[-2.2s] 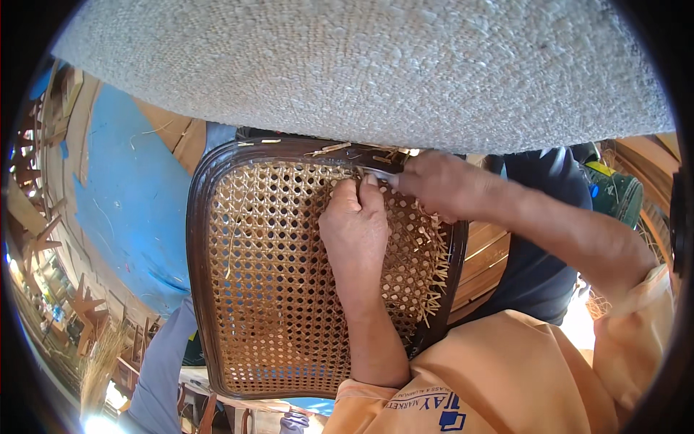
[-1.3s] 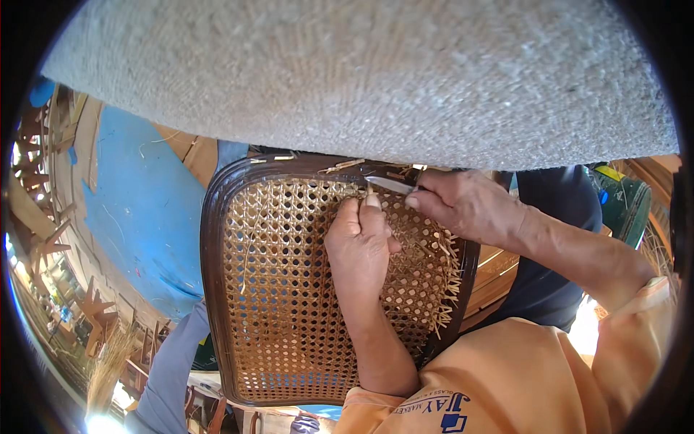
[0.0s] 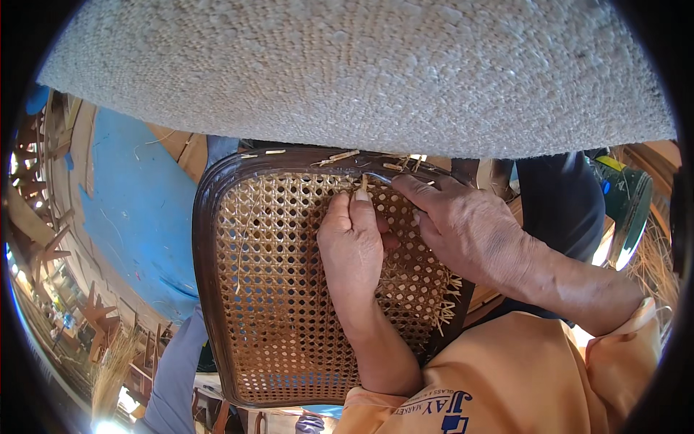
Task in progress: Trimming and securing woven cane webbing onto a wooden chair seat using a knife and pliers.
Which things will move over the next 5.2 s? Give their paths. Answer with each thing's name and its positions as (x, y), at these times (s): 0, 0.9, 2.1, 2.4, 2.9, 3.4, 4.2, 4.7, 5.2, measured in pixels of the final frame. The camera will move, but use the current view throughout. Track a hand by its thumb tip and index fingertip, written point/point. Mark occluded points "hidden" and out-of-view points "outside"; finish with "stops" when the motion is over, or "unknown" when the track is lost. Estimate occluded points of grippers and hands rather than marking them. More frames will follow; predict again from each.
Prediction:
black-handled knife: (395, 184) (393, 174) (405, 182) (404, 173) (395, 172) (390, 179) (466, 179) (430, 193) (419, 196)
left hand: (360, 192)/(373, 210) (371, 188)/(382, 202) (368, 193)/(381, 208) (372, 185)/(375, 199) (366, 184)/(375, 194) (361, 187)/(373, 202) (533, 321)/(526, 294) (385, 210)/(388, 202) (406, 183)/(428, 181)
right hand: (428, 223)/(406, 182) (426, 194)/(412, 168) (424, 191)/(396, 164) (427, 191)/(431, 177) (408, 191)/(421, 179) (400, 196)/(404, 182) (497, 211)/(476, 169) (461, 223)/(446, 183) (444, 226)/(429, 182)

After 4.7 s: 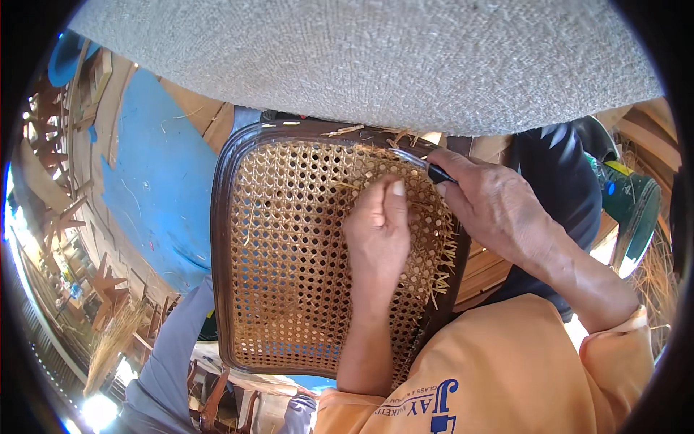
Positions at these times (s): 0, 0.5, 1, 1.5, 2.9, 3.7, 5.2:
black-handled knife: (428, 167) (418, 170) (426, 165) (419, 164) (409, 142) (409, 149) (412, 158)
left hand: (386, 179)/(390, 174) (409, 159)/(429, 159) (413, 151)/(431, 165) (403, 152)/(428, 167) (396, 146)/(419, 156) (393, 142)/(419, 151) (385, 146)/(415, 150)
right hand: (457, 196)/(444, 159) (440, 199)/(429, 158) (449, 179)/(443, 155) (434, 174)/(436, 172) (425, 161)/(425, 142) (419, 164)/(421, 153) (415, 159)/(403, 153)

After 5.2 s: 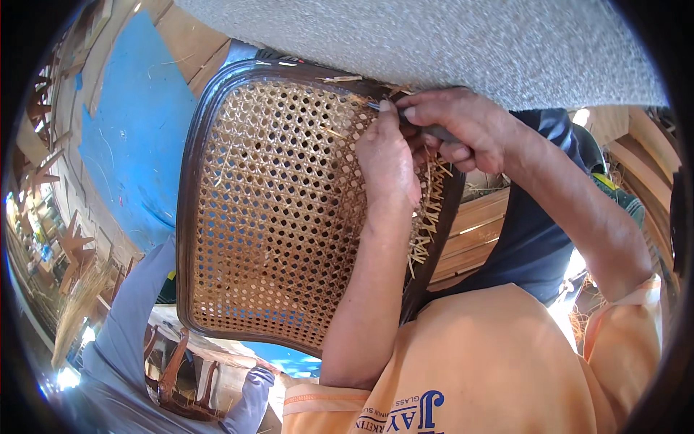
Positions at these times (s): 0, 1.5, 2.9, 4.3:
black-handled knife: (408, 118) (383, 113) (535, 281) hidden
left hand: (381, 103)/(411, 112) (376, 115)/(400, 114) (492, 210)/(499, 186) (244, 376)/(222, 371)
right hand: (412, 118)/(398, 114) (395, 115)/(381, 116) (536, 291)/(537, 281) (441, 39)/(460, 32)

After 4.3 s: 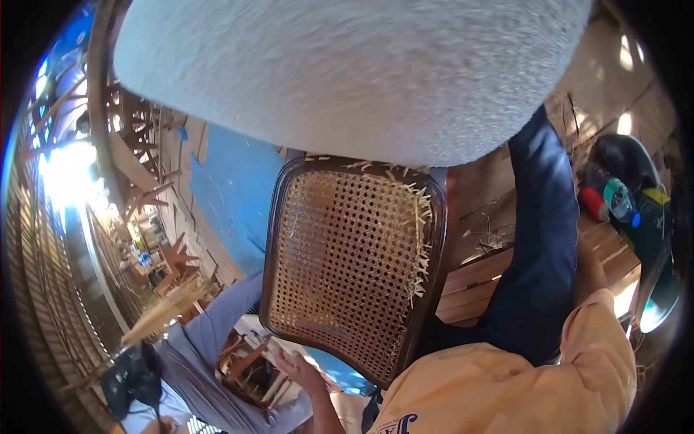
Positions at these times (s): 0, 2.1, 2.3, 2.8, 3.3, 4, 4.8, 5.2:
blue sponge with dark abrasive face: hidden (364, 217) (373, 217) (411, 238) (401, 226) (383, 210) (379, 202) (380, 199)
left hand: (297, 347)/(285, 340) (336, 323)/(349, 315) (337, 323)/(348, 315) (335, 324)/(345, 313) (333, 324)/(345, 313) (338, 323)/(350, 311) stops
right hand: (525, 85)/(544, 73) (355, 233)/(358, 193) (364, 232)/(369, 196) (399, 251)/(406, 215) (390, 241)/(396, 204) (374, 230)/(380, 189) (368, 221)/(371, 179) (372, 221)/(376, 179)

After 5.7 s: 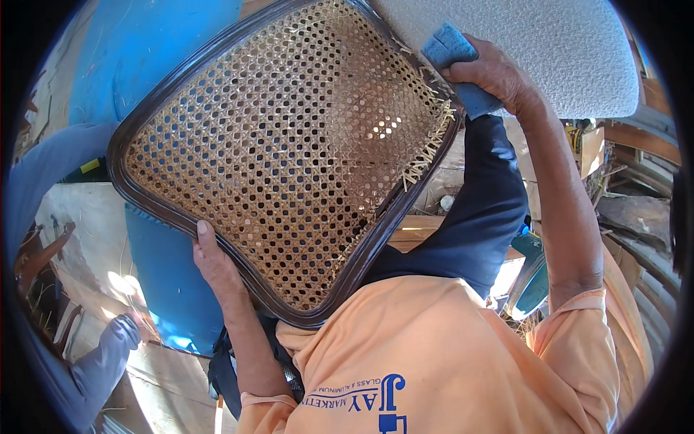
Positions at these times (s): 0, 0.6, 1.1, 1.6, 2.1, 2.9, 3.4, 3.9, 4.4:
blue sponge with dark abrasive face: (462, 71) (470, 89) (470, 90) (436, 28) (415, 10) (422, 24) (434, 42) (569, 142) hidden
left hand: (200, 221)/(207, 212) (199, 219)/(209, 211) (197, 222)/(207, 211) (199, 227)/(211, 215) (199, 228)/(210, 217) (199, 226)/(205, 217) (198, 229)/(207, 216) (196, 229)/(206, 211) (177, 242)/(187, 229)
right hand: (448, 73)/(447, 57) (457, 90)/(455, 76) (457, 92)/(456, 77) (421, 30)/(415, 21) (402, 16)/(400, 6) (405, 25)/(404, 13) (420, 42)/(419, 30) (575, 145)/(564, 125) (509, 147)/(503, 151)

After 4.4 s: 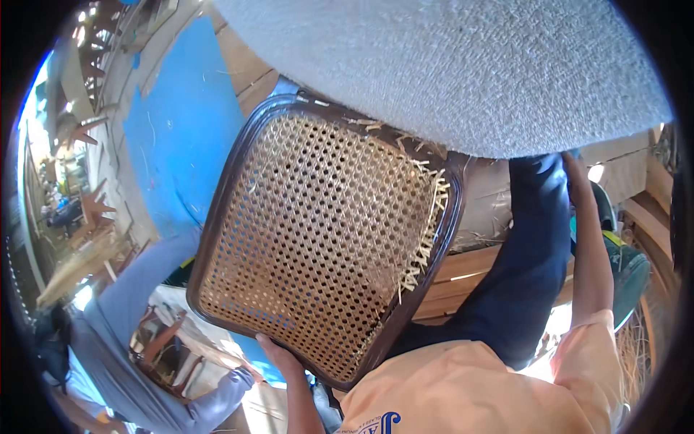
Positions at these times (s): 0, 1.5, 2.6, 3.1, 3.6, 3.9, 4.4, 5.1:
black-handled knife: hidden (504, 313) (430, 176) (431, 166) (414, 167) (414, 172) (439, 182) (392, 165)
left hand: (256, 336)/(265, 320) (243, 337)/(250, 347) (415, 163)/(446, 172) (414, 151)/(444, 164) (404, 158)/(434, 154) (414, 161)/(432, 162) (434, 166)/(459, 186) (383, 151)/(411, 145)
right hand: (561, 145)/(557, 149) (518, 275)/(512, 260) (437, 189)/(436, 172) (436, 169)/(436, 165) (422, 186)/(426, 169) (432, 203)/(431, 172) (450, 195)/(454, 184) (399, 181)/(398, 152)

